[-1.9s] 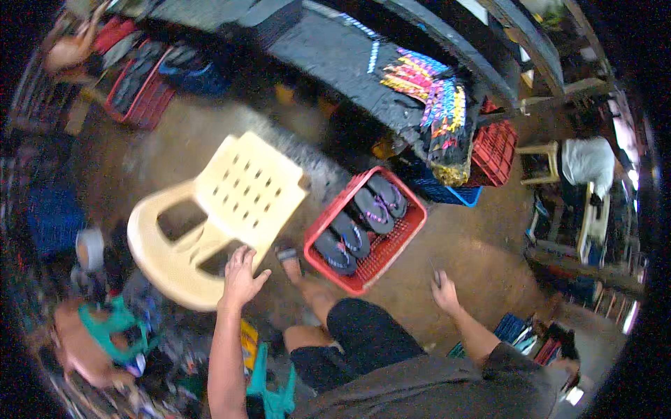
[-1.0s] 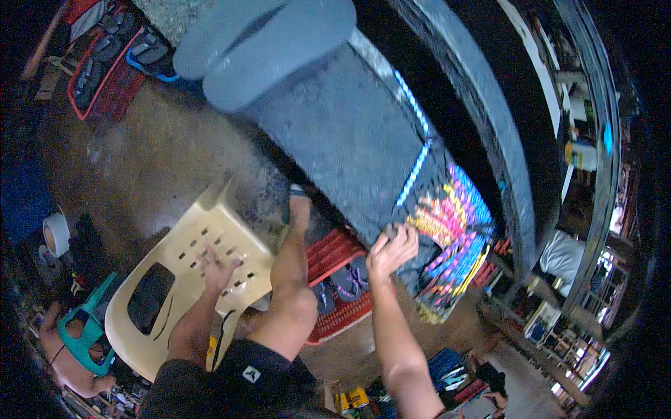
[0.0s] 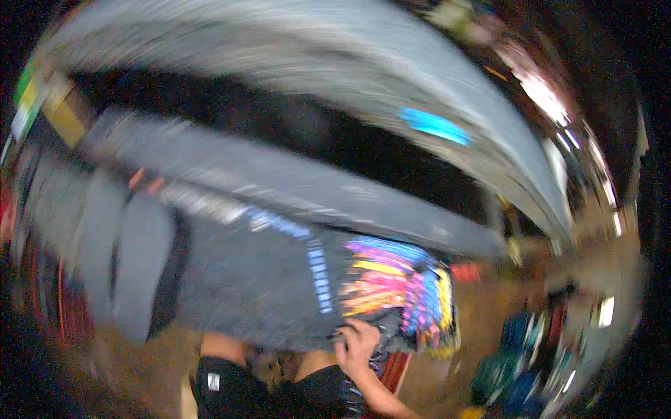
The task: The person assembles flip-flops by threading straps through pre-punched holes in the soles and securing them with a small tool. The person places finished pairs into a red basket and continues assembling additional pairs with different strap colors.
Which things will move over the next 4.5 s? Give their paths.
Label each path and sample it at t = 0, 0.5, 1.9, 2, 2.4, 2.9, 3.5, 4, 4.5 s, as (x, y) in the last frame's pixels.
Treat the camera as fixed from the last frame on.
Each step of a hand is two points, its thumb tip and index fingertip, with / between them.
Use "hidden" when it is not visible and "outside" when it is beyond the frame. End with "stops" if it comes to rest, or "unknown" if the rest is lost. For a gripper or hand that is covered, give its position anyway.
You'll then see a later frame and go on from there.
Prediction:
small awl tool: (341, 338) hidden (486, 323) (482, 331) (439, 330) (302, 405) outside (303, 397) (305, 379)
dark gray flip-flop sole: (145, 262) (145, 262) (138, 238) (135, 230) (160, 310) (273, 404) (269, 391) (264, 399) (271, 404)
purple patterned strap: hidden hidden (472, 313) (466, 318) (414, 317) (283, 388) (253, 414) (265, 410) (268, 412)
left hand: (203, 336)/(197, 335) (238, 320)/(230, 309) (156, 245)/(124, 208) (154, 245)/(121, 205) (194, 388)/(126, 290) (292, 369)/(306, 360) (273, 387)/(275, 360) (276, 391)/(276, 361) (277, 395)/(269, 359)
right hand: (337, 341)/(341, 329) (329, 332)/(336, 320) (475, 315)/(474, 304) (466, 328)/(465, 316) (417, 333)/(420, 326) (310, 396)/(308, 387) outside/(274, 410) (277, 391)/(282, 387) (276, 383)/(279, 374)

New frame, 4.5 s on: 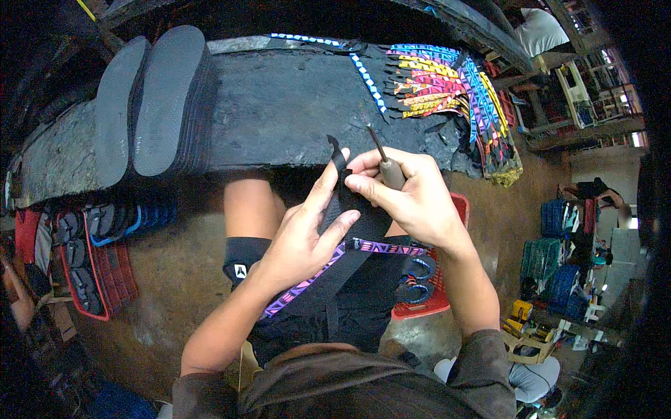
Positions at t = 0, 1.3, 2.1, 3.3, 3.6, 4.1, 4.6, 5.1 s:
small awl tool: (389, 168) (415, 181) hidden (388, 239) (419, 120) (349, 261) (371, 239) (389, 219)
dark gray flip-flop sole: (346, 246) (357, 194) (327, 217) (358, 261) (346, 256) (336, 246) (331, 250) (341, 248)
purple patterned strap: (348, 246) (353, 235) (321, 239) (364, 275) (377, 287) (307, 281) (387, 279) (394, 263)
left hand: (355, 216)/(337, 151) (349, 190)/(352, 183) (315, 186)/(308, 172) (341, 261)/(354, 253) (333, 259)/(338, 231) (317, 240)/(337, 221) (326, 228)/(325, 233) (336, 215)/(334, 220)
right hand: (353, 182)/(353, 175) (373, 177)/(373, 169) (340, 214)/(336, 193) (414, 254)/(411, 239) (418, 122)/(420, 127) (324, 272)/(330, 269) (366, 253)/(374, 246) (366, 227)/(359, 226)

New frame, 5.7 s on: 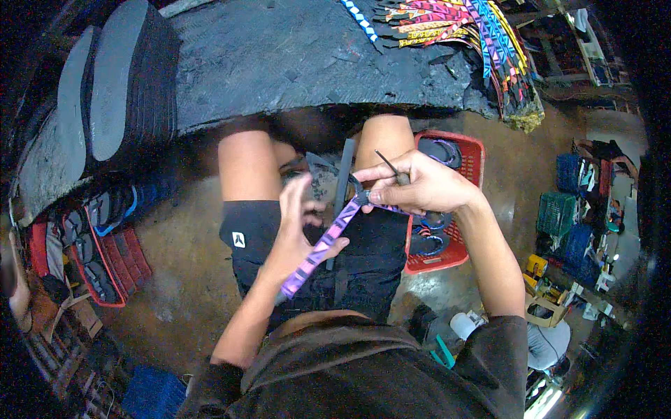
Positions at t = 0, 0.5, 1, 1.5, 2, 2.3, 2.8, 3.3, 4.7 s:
small awl tool: (399, 175) (415, 123) (378, 112) (334, 138) (320, 121) (335, 115) (437, 125) hidden (413, 112)
dark gray flip-flop sole: (343, 189) (328, 127) (286, 92) (274, 89) (288, 83) (281, 82) (347, 96) (383, 94) (345, 76)
purple patterned strap: (351, 207) (308, 67) (270, 60) (262, 63) (272, 53) (259, 56) (343, 57) (363, 28) (329, 42)
left hand: (337, 222)/(315, 178) (321, 134)/(318, 117) (313, 118)/(290, 101) (306, 118)/(274, 102) (301, 127)/(273, 97) (299, 129)/(266, 100) (357, 151)/(311, 96) (391, 128)/(352, 84) (327, 114)/(334, 112)
right hand: (374, 196)/(358, 184) (376, 115)/(371, 115) (333, 115)/(342, 106) (342, 157)/(340, 135) (333, 132)/(340, 132) (356, 134)/(363, 129) (403, 114)/(394, 118) (398, 143)/(365, 120) (383, 106)/(392, 90)

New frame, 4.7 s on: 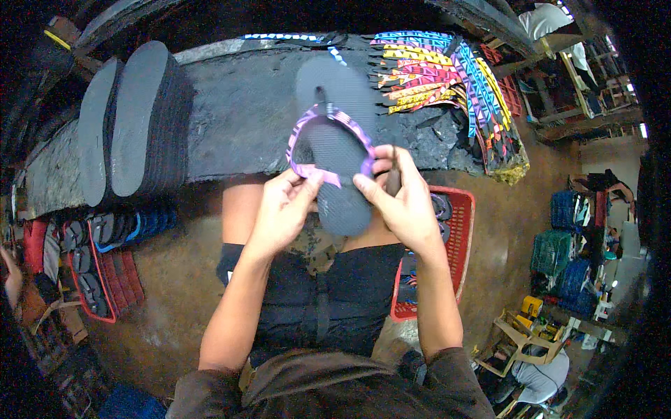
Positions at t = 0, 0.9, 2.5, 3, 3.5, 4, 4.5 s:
small awl tool: (393, 180) (329, 203) hidden (415, 252) (387, 304) hidden hidden
dark gray flip-flop sole: (335, 147) (320, 148) (386, 172) (445, 186) (411, 290) (418, 295) (418, 295)
purple patterned strap: (323, 113) (317, 133) (378, 120) (436, 187) (418, 286) stops
dark gray flip-flop sole: (96, 131) (96, 131) (96, 131) (96, 131) (96, 131) (96, 131) (95, 110)
left hand: (319, 178)/(326, 176) (318, 184)/(321, 182) (334, 210)/(351, 199) (385, 214)/(372, 205) (391, 278)/(397, 267) (235, 177)/(230, 170) (103, 121)/(83, 121)
right hand: (367, 175)/(377, 159) (332, 220)/(338, 207) (367, 215)/(363, 197) (409, 250)/(401, 240) (411, 292)/(401, 295) (415, 276)/(416, 275) (450, 61)/(454, 56)

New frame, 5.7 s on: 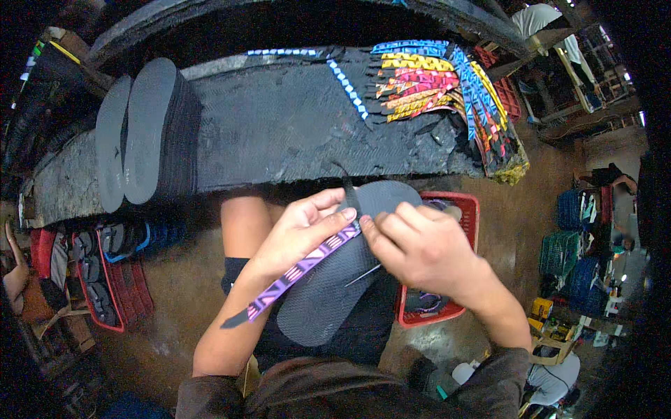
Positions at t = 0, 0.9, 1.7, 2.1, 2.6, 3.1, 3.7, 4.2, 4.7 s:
small awl tool: (372, 271) (359, 179) (365, 253) (418, 193) (399, 195) (322, 209) (330, 229) (339, 252) hidden
dark gray flip-flop sole: (341, 267) (313, 252) (314, 212) (321, 192) (319, 190) (309, 218) (324, 247) (295, 267) (285, 264)
purple patterned strap: (320, 253) (329, 257) (304, 276) (364, 287) (340, 268) (322, 249) (314, 257) (362, 228) (343, 281)
left hand: (346, 214)/(361, 198) (327, 224)/(300, 169) (287, 224)/(297, 176) (341, 226)/(338, 176) (340, 198)/(336, 173) (307, 195)/(304, 187) (304, 197)/(293, 187) (303, 278)/(306, 261) (294, 291)/(302, 282)
right hand: (382, 251)/(375, 229) (321, 200)/(323, 189) (330, 246)/(327, 232) (356, 199)/(358, 180) (345, 193)/(346, 180) (330, 230)/(327, 201) (288, 189)/(298, 189) (371, 270)/(361, 249) (366, 200)/(374, 192)

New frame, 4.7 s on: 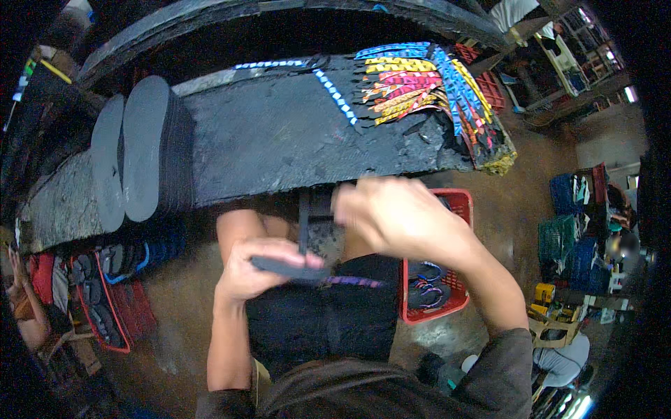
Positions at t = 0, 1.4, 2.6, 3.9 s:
small awl tool: hidden hidden (394, 226) (364, 183)
dark gray flip-flop sole: (288, 269) (338, 263) (330, 251) (295, 170)
purple patterned strap: (346, 281) (395, 287) (360, 244) (308, 132)
left hand: (300, 295)/(307, 285) (333, 239)/(326, 253) (332, 299)/(320, 262) (291, 188)/(288, 171)
right hand: (361, 202)/(368, 194) (377, 260)/(378, 249) (371, 252)/(357, 227) (330, 193)/(339, 182)

